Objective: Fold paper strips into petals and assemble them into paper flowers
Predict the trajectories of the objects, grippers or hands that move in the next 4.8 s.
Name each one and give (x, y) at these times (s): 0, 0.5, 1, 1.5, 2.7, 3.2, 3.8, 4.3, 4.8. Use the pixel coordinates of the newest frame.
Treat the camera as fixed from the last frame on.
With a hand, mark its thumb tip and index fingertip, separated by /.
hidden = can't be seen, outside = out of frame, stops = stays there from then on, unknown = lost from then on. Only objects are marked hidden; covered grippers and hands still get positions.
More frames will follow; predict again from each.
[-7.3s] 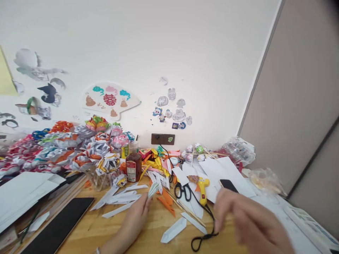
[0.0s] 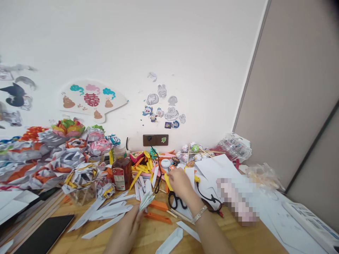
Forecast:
bundle of folded white and green paper strips: (145, 202) (146, 201) (146, 201) (147, 199) (163, 166) (164, 154) (166, 154) (173, 156) (176, 156)
left hand: (143, 210)/(146, 213) (143, 208)/(146, 212) (142, 207)/(146, 214) (142, 208)/(148, 208) (169, 171)/(170, 173) (170, 156)/(164, 171) (169, 157)/(166, 163) (170, 161)/(167, 170) (171, 164)/(173, 166)
right hand: (174, 177)/(169, 177) (160, 181)/(161, 180) (165, 184)/(167, 181) (209, 157)/(207, 160) (177, 146)/(171, 157) (180, 146)/(170, 142) (169, 163)/(170, 171) (169, 166)/(167, 169) (181, 150)/(180, 149)

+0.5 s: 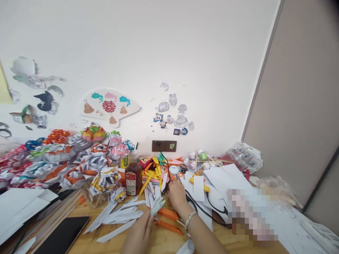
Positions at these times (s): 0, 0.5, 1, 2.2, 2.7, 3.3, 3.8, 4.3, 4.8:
bundle of folded white and green paper strips: (156, 207) (157, 207) (157, 205) (181, 174) (182, 161) (185, 162) (191, 164) (194, 165) (193, 167)
left hand: (154, 215)/(156, 219) (152, 214)/(156, 222) (153, 214)/(158, 215) (187, 179)/(185, 181) (189, 165)/(180, 178) (190, 166)/(183, 171) (191, 170)/(185, 177) (189, 173)/(190, 174) (190, 175)/(193, 175)
right hand: (168, 187)/(169, 187) (174, 191)/(176, 189) (222, 167)/(219, 170) (195, 155)/(187, 165) (198, 155)/(185, 150) (188, 172)/(189, 180) (188, 174)/(186, 177) (201, 160)/(196, 158) (209, 156)/(201, 156)

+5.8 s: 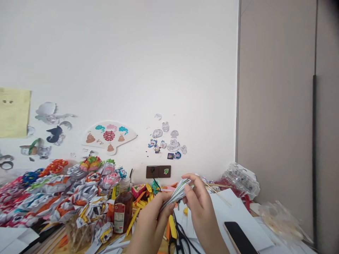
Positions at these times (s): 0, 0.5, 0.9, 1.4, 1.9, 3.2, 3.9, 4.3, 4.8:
bundle of folded white and green paper strips: (176, 193) (179, 193) (179, 196) (170, 188) (168, 187) (169, 190) (171, 187) (178, 193) (179, 197)
thin wire: hidden hidden hidden hidden hidden (171, 203) (183, 184) (189, 185) (191, 178)
left hand: (173, 201)/(178, 199) (174, 205)/(179, 204) (173, 203)/(177, 201) (172, 194)/(169, 205) (168, 192)/(167, 201) (172, 192)/(169, 206) (169, 193)/(168, 201) (173, 201)/(176, 207) (177, 204)/(181, 202)
right hand: (185, 183)/(180, 179) (186, 184)/(181, 183) (188, 182)/(184, 188) (173, 193)/(170, 192) (173, 195)/(167, 196) (172, 198)/(171, 207) (185, 182)/(184, 181) (186, 184)/(183, 180) (189, 181)/(186, 186)

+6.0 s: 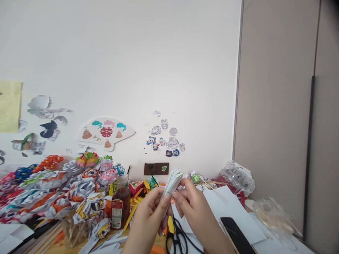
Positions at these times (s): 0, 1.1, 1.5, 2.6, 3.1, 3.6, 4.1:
bundle of folded white and green paper strips: (171, 186) (189, 211) (182, 206) (167, 193) (188, 228) (172, 214) (167, 191)
thin wire: hidden hidden (174, 201) (167, 204) (176, 224) (171, 209) hidden
left hand: (174, 192)/(170, 202) (183, 218)/(174, 231) (172, 213)/(180, 225) (166, 195)/(163, 209) (178, 228)/(167, 243) (168, 223)/(173, 237) (162, 199)/(165, 211)
right hand: (172, 191)/(169, 190) (180, 203)/(181, 201) (180, 198)/(174, 199) (168, 204)/(171, 200) (174, 214)/(181, 214) (172, 204)/(170, 205) (170, 203)/(163, 208)

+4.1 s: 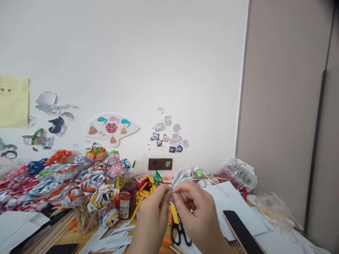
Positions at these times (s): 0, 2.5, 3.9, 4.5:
bundle of folded white and green paper strips: (174, 183) (150, 180) (152, 185) (156, 195)
black-handled scissors: (178, 227) (186, 185) (172, 196) (166, 193)
yellow scissor blade cover: (174, 214) (188, 179) (173, 245) (173, 245)
left hand: (170, 191)/(172, 202) (155, 175)/(152, 177) (154, 178)/(154, 179) (163, 181)/(157, 191)
right hand: (178, 194)/(171, 198) (183, 194)/(186, 177) (173, 219)/(170, 192) (171, 213)/(169, 185)

